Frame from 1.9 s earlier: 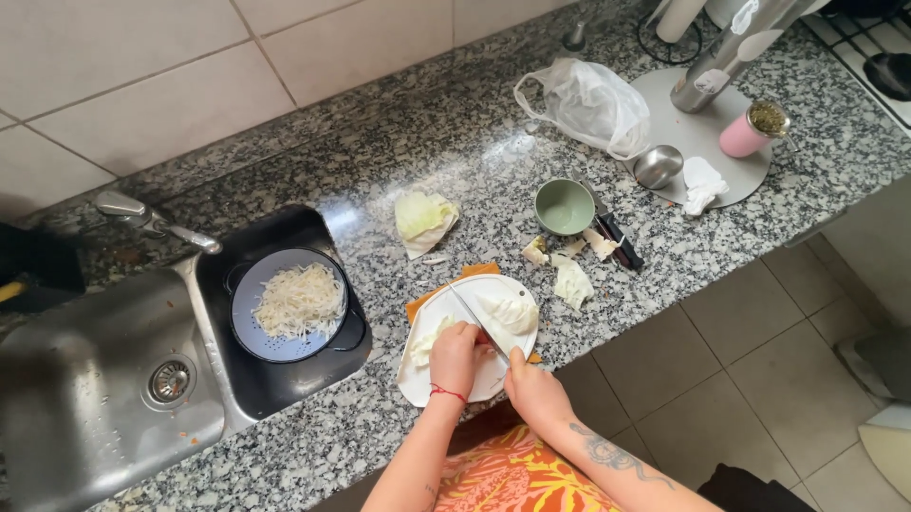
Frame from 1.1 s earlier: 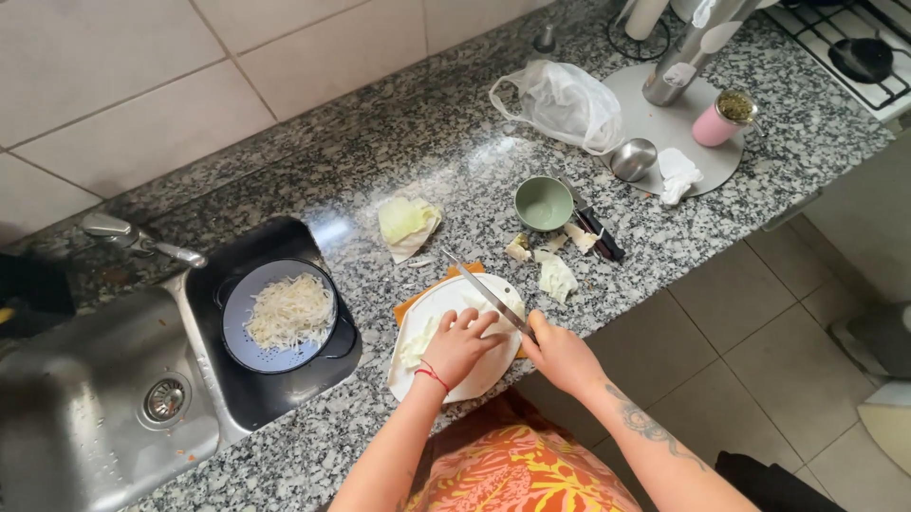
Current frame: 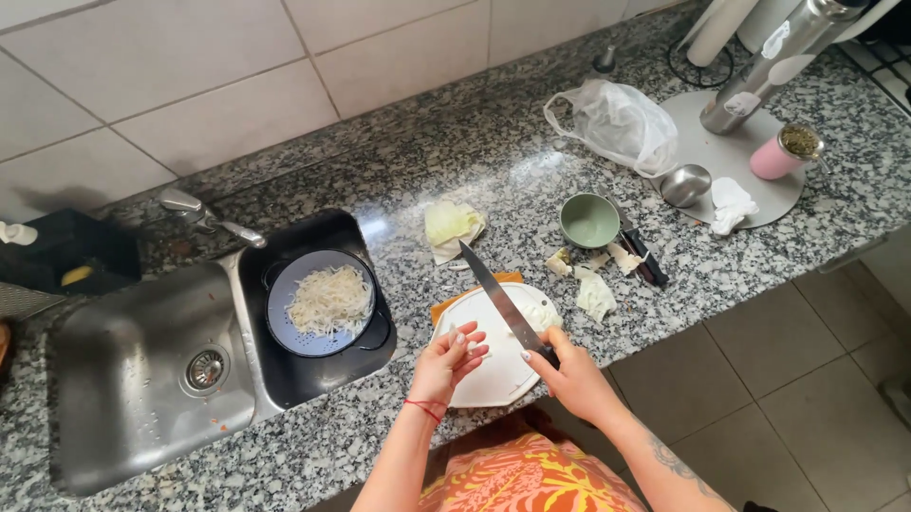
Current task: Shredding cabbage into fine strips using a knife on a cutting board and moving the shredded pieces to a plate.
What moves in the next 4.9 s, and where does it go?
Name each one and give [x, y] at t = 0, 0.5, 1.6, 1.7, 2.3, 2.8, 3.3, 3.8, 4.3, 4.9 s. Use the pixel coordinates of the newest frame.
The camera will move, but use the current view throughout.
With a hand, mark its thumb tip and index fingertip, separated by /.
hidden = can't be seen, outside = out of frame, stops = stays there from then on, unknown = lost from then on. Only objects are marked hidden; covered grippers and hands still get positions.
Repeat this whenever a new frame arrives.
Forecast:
large black-handled knife: [518, 324] [539, 318] [546, 303] [529, 314] [540, 285] [602, 290] [618, 313] [589, 313] [598, 314] [572, 318]
thin white cabbage strip: [454, 338] [462, 326] [504, 352] [510, 356] [524, 323] [570, 328] [586, 352] [563, 350] [569, 354] [556, 349]
small bunch of cabbage shreds: hidden hidden hidden hidden hidden hidden [517, 326] [506, 328] [456, 317] [381, 313]
left hand: [465, 334]/[473, 325] [473, 323]/[482, 320] [511, 360]/[524, 347] [512, 367]/[524, 360] [456, 363]/[469, 350] [423, 309]/[415, 286] [520, 328]/[517, 322] [504, 333]/[509, 330] [458, 315]/[463, 316] [368, 317]/[388, 300]
right hand: [526, 356]/[537, 357] [539, 339]/[532, 336] [530, 343]/[536, 307] [521, 351]/[521, 325] [520, 325]/[529, 300] [572, 325]/[588, 301] [588, 348]/[606, 324] [566, 351]/[577, 327] [574, 352]/[588, 329] [551, 351]/[562, 317]

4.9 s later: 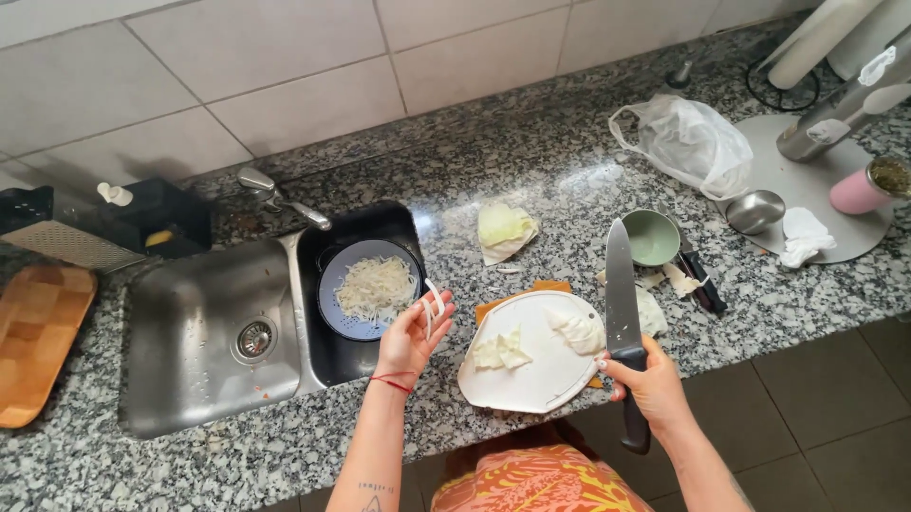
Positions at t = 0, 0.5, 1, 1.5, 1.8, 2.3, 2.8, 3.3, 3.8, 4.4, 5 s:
large black-handled knife: [623, 331] [625, 338] [610, 341] [633, 341] [686, 345] [618, 371] [656, 431] [706, 406] [655, 375] [552, 339] [591, 322]
folded white cabbage leaves: [578, 331] [578, 331] [578, 331] [578, 331] [578, 331] [578, 331] [578, 331] [572, 326] [523, 354] [515, 357] [535, 352]
thin white cabbage strip: [599, 361] [602, 368] [588, 375] [597, 374] [601, 304] stops
thin white cabbage strip: hidden hidden hidden hidden hidden [602, 354] [616, 300] [616, 316] stops
small bunch of cabbage shreds: [431, 303] [424, 320] [431, 309] hidden hidden hidden hidden hidden hidden hidden hidden
left hand: [419, 305]/[438, 291] [429, 336]/[432, 318] [434, 306]/[438, 295] [552, 363]/[552, 357] [595, 286]/[589, 260] [615, 361]/[618, 343] [633, 300]/[630, 271] [564, 327]/[568, 317] [503, 349]/[508, 357] [501, 360]/[497, 343] [531, 363]/[522, 353]
right hand: [599, 361]/[612, 329] [600, 368]/[609, 342] [587, 374]/[596, 346] [607, 368]/[614, 347] [682, 378]/[686, 355] [646, 397]/[634, 354] [684, 465]/[670, 417] [733, 459]/[733, 412] [677, 418]/[677, 379] [533, 363]/[542, 347] [552, 363]/[569, 356]

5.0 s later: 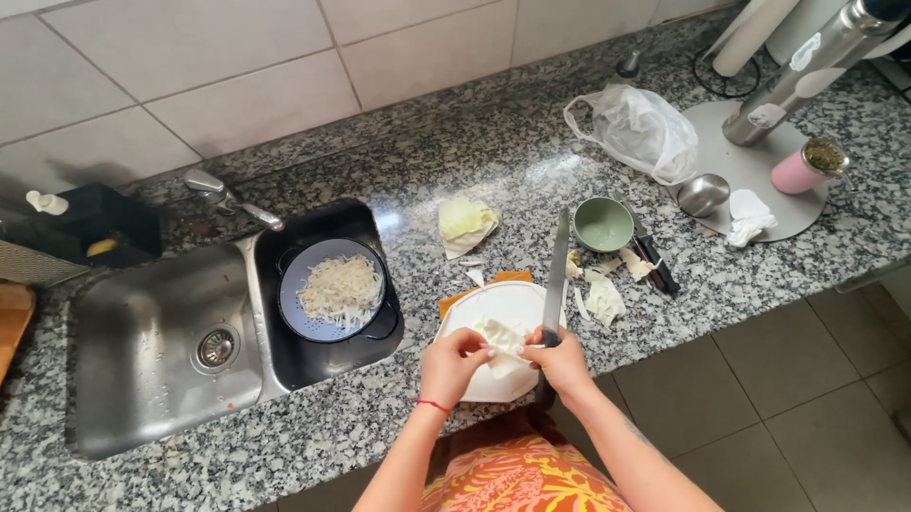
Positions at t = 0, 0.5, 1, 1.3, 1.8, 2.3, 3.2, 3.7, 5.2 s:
large black-handled knife: [552, 310] [550, 311] [611, 312] [610, 317] [577, 320] [583, 320] [574, 309] [593, 300] [613, 320]
pale green cabbage wedge: [465, 223] [465, 223] [465, 223] [465, 223] [465, 223] [465, 223] [465, 223] [465, 223] [480, 274]
folded white cabbage leaves: [500, 343] [509, 354] [557, 341] [554, 342] [520, 338] [531, 344] [528, 335] [540, 328] [551, 343]
loose cabbage leaf pieces: [464, 342] [464, 342] [464, 342] [470, 343] [512, 341] hidden hidden hidden hidden
left hand: [495, 354]/[487, 345] [502, 342]/[490, 316] [450, 347]/[448, 321] [460, 346]/[457, 337] [518, 338]/[507, 334] [461, 321]/[462, 313] [518, 330]/[518, 328] [468, 267]/[473, 272] [459, 274]/[465, 267]
right hand: [516, 352]/[533, 344] [517, 352]/[535, 342] [569, 345]/[589, 344] [567, 346]/[588, 347] [530, 345]/[551, 343] [537, 349]/[561, 346] [529, 334]/[550, 334] [547, 325]/[569, 329] [559, 345]/[583, 351]

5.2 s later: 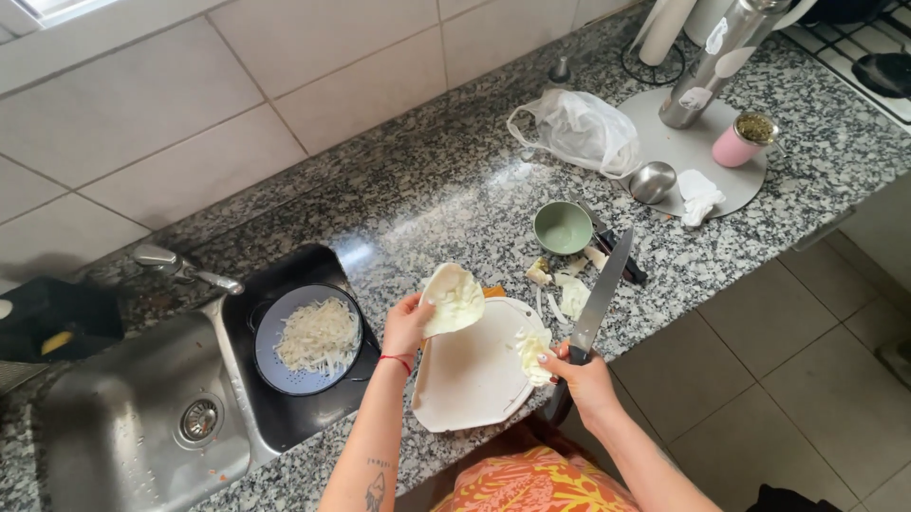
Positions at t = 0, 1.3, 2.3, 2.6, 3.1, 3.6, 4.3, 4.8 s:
large black-handled knife: [588, 324] [581, 345] [541, 375] [538, 377] [528, 375] [529, 377] [522, 373] [511, 359]
pale green cabbage wedge: [453, 300] [437, 276] stops
folded white cabbage leaves: [535, 356] [491, 357] [492, 353] [492, 352] [493, 348] [497, 351] stops
left hand: [432, 304]/[437, 295] [495, 381]/[502, 368] [497, 367]/[495, 361] stops
right hand: [541, 358]/[565, 361] [550, 373]/[567, 377] [567, 405]/[568, 411] [563, 411]/[572, 408] [553, 406]/[559, 404] [547, 409]/[550, 387] [535, 401]/[544, 396] [528, 389]/[539, 390]

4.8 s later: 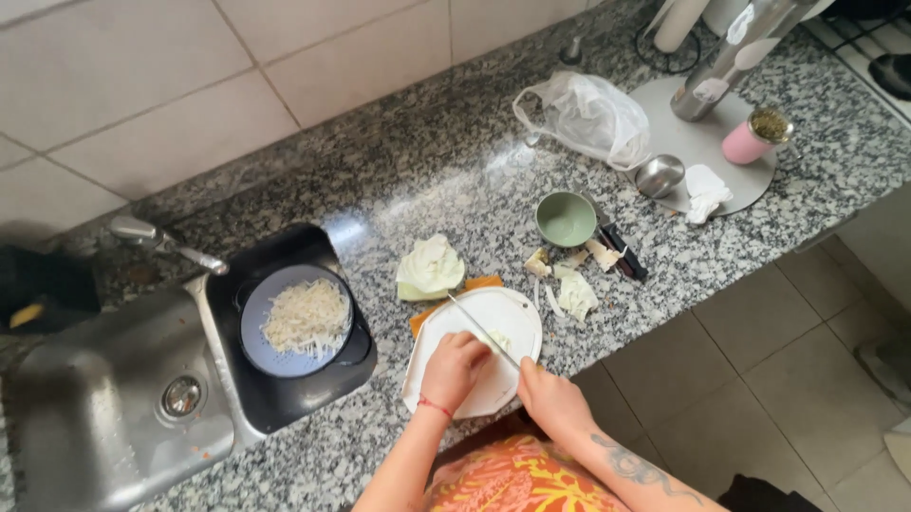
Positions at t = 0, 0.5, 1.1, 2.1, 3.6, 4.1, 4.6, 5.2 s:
large black-handled knife: [503, 351] [489, 343] [484, 335] [497, 360] [497, 363] [491, 351] [494, 362] [495, 366]
right hand: [519, 382]/[530, 383] [501, 367]/[507, 354] [501, 363]/[507, 359] [508, 389]/[518, 387] [508, 388]/[519, 390] [506, 377]/[516, 380] [504, 392]/[513, 390] [506, 394]/[513, 380]

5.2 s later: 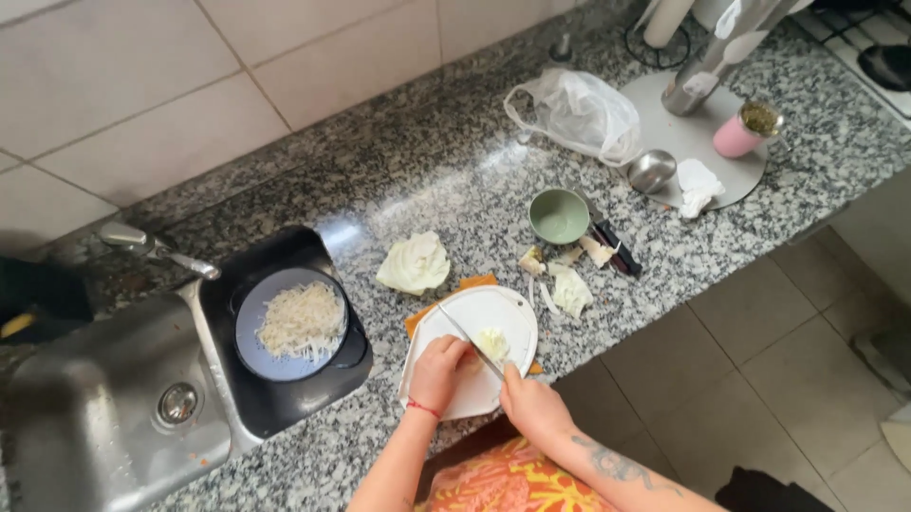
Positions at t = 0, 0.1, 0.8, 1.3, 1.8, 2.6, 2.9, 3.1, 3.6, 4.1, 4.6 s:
large black-handled knife: [491, 364] [479, 353] [472, 348] [482, 363] [489, 369] [480, 365] [480, 357] [489, 376] [469, 349] [467, 350] [477, 374]
right hand: [503, 392]/[510, 378] [493, 384]/[502, 361] [486, 377]/[493, 363] [494, 390]/[501, 375] [500, 398]/[512, 401] [491, 391]/[497, 374] [492, 385]/[500, 377] [500, 402]/[510, 407] [480, 377]/[490, 372] [478, 382]/[489, 367] [487, 399]/[495, 410]

